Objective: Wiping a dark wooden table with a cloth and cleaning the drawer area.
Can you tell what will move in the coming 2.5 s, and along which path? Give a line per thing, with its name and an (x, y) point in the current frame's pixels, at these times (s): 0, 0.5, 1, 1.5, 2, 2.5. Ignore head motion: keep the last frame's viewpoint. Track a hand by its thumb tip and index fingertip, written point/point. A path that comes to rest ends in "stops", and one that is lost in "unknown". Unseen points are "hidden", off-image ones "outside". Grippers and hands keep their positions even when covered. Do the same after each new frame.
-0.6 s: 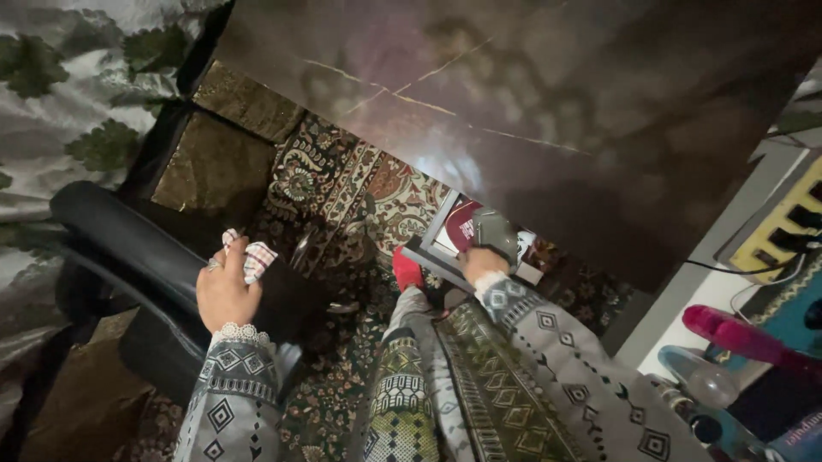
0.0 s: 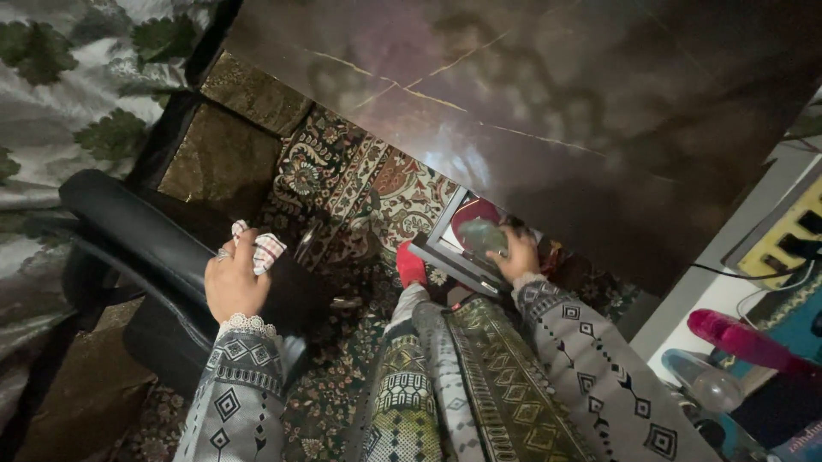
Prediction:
maroon pouch with white print: (473, 218) (486, 211) (492, 216) hidden hidden hidden
right hand: (485, 255)/(499, 232) (474, 247)/(492, 213) (476, 250)/(511, 206) (504, 262)/(504, 221) (493, 234)/(489, 218) (504, 261)/(509, 242)

